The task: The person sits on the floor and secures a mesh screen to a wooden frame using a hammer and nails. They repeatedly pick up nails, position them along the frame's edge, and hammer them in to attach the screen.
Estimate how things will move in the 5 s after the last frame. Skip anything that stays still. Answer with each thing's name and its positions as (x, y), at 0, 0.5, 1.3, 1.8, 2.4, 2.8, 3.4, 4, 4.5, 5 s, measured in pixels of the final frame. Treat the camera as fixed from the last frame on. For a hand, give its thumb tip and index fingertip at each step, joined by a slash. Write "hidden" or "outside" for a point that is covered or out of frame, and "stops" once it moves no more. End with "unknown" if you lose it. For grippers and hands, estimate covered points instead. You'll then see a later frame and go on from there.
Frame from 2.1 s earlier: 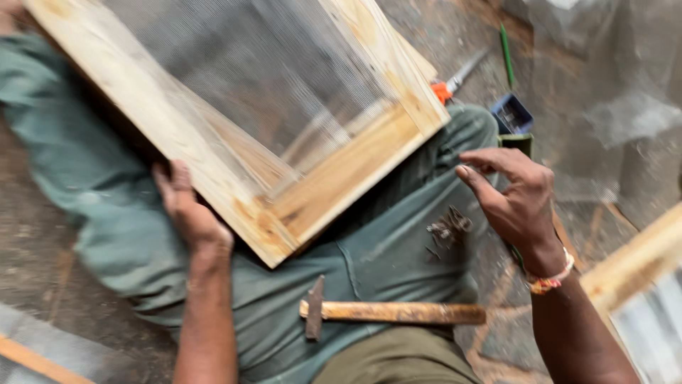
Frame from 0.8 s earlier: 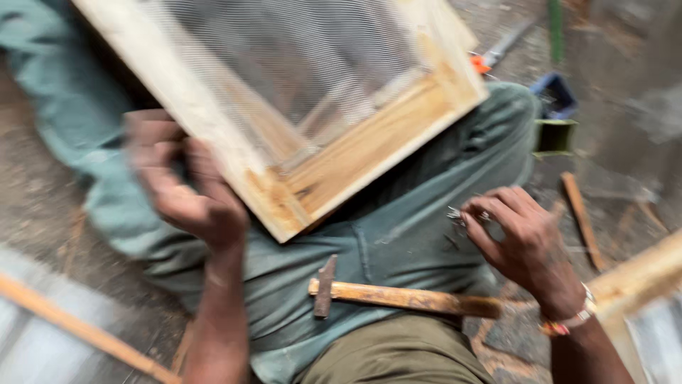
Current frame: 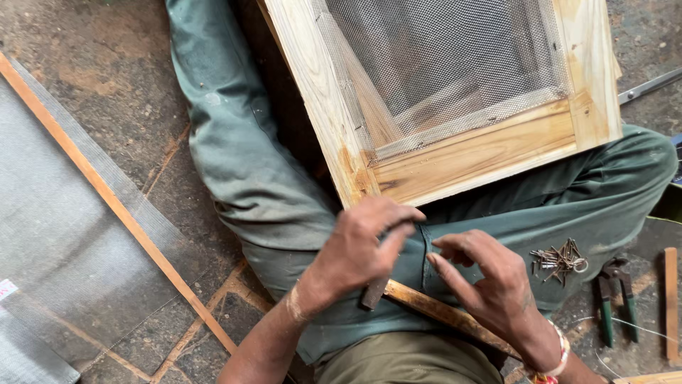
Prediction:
wooden-handled hammer: (442, 313) (444, 305) (449, 308) (448, 308) (445, 306) (445, 307) (527, 278) (528, 98) (532, 124) (523, 224)
small metal nail: (417, 222) (374, 158) (395, 134) stops
left hand: (411, 229)/(419, 218) (368, 157)/(366, 150) (390, 133)/(388, 134) (392, 133)/(388, 132) (391, 133)/(387, 134) (388, 133)/(387, 134) (387, 138)/(381, 122) (389, 141)/(368, 119) (388, 143)/(386, 121) (391, 140)/(387, 128)
right hand: (434, 259)/(440, 242) (405, 304)/(411, 274) (405, 307)/(414, 286) (404, 308)/(413, 285) (402, 309)/(415, 287) (403, 308)/(415, 288) (465, 270)/(470, 249) (433, 119)/(419, 91) (450, 127)/(443, 96) (460, 208)/(466, 174)

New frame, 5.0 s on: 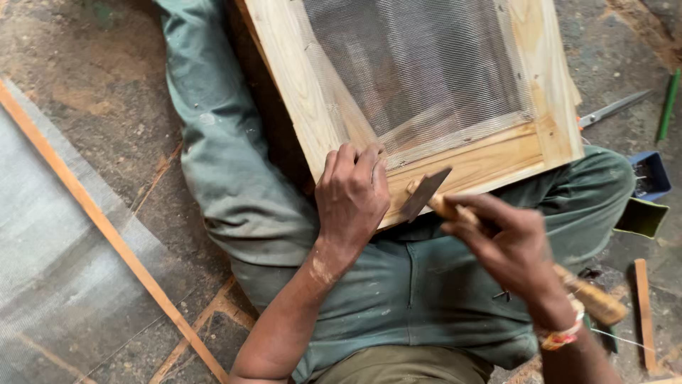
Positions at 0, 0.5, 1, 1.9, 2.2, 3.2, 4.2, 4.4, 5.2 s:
wooden-handled hammer: (506, 243) (464, 267) (465, 266) (475, 262) (496, 224) (475, 211) (480, 204) (499, 206) (509, 214)
left hand: (382, 164)/(378, 153) (380, 164)/(376, 160) (380, 161)/(377, 160) (380, 166)/(378, 161) (380, 164)/(378, 160) (381, 160)/(376, 158) (326, 138)/(286, 115) (329, 140)/(288, 118) (333, 139)/(290, 117)
right hand: (447, 228)/(452, 196) (427, 250)/(433, 219) (427, 251)/(434, 220) (433, 245)/(436, 217) (459, 206)/(470, 173) (434, 187)/(426, 158) (434, 183)/(430, 157) (445, 179)/(433, 152) (447, 192)/(425, 173)

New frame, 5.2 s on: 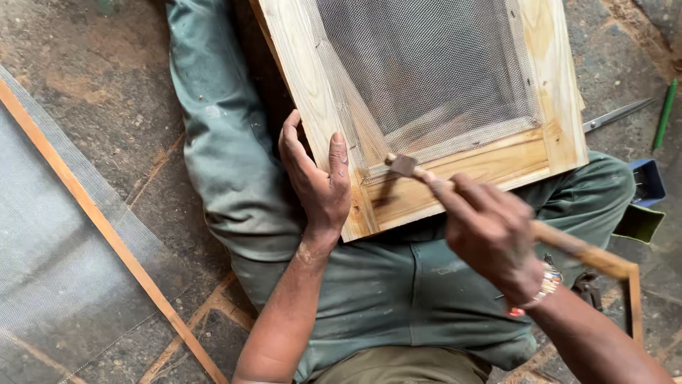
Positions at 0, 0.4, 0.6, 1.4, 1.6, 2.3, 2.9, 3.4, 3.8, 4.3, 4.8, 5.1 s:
wooden frame with mesh screen: (426, 85) (436, 96) (431, 97) (436, 84) (430, 77) (440, 65) (427, 78) (433, 89) (427, 92) (493, 98) (493, 98) (476, 83)
wooden-handled hammer: (506, 215) (491, 216) (494, 229) (431, 322) stops
small metal nail: hidden hidden hidden hidden hidden hidden hidden hidden (537, 268) (484, 255) (413, 193) (415, 160)
left hand: (338, 135)/(296, 111) (341, 134)/(299, 111) (340, 133)/(296, 110) (336, 132)/(303, 111) (333, 131)/(304, 110) (322, 97)/(301, 70) (318, 109)/(295, 80) (321, 102)/(298, 76) (321, 95)/(291, 67) (476, 258)/(483, 243) (408, 197)/(413, 185) (411, 165)/(412, 150)
right hand: (450, 192)/(430, 172) (452, 198)/(437, 180) (449, 212)/(433, 190) (549, 151)/(623, 115) (559, 131)/(565, 131) (536, 141)/(548, 148) (575, 214)/(579, 209) (533, 277)/(538, 271) (536, 269)/(548, 266) (483, 264)/(514, 250) (498, 207)/(557, 155) (479, 209)/(526, 163)

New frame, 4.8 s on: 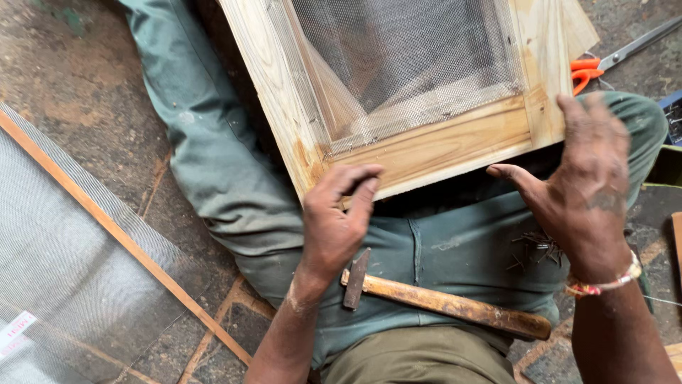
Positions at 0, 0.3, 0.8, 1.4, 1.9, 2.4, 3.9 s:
wooden frame with mesh screen: (403, 59) (407, 47) (417, 45) (411, 55) (407, 61) (402, 67) (397, 69)
wooden-handled hammer: (439, 303) (439, 303) (439, 303) (439, 303) (439, 303) (439, 303) (528, 146)
small metal nail: (380, 176) (378, 140) (386, 115) (387, 118) (387, 120) (384, 122) (391, 121)
left hand: (375, 181)/(379, 167) (373, 146)/(374, 129) (382, 116)/(381, 110) (387, 122)/(383, 112) (383, 121)/(381, 115) (381, 123)/(379, 120) (383, 133)/(377, 130)
right hand: (496, 173)/(560, 103) (478, 176)/(529, 115) (483, 182)/(518, 123) (486, 185)/(517, 124) (481, 188)/(517, 126) (479, 190)/(514, 130) (478, 136)/(491, 94)

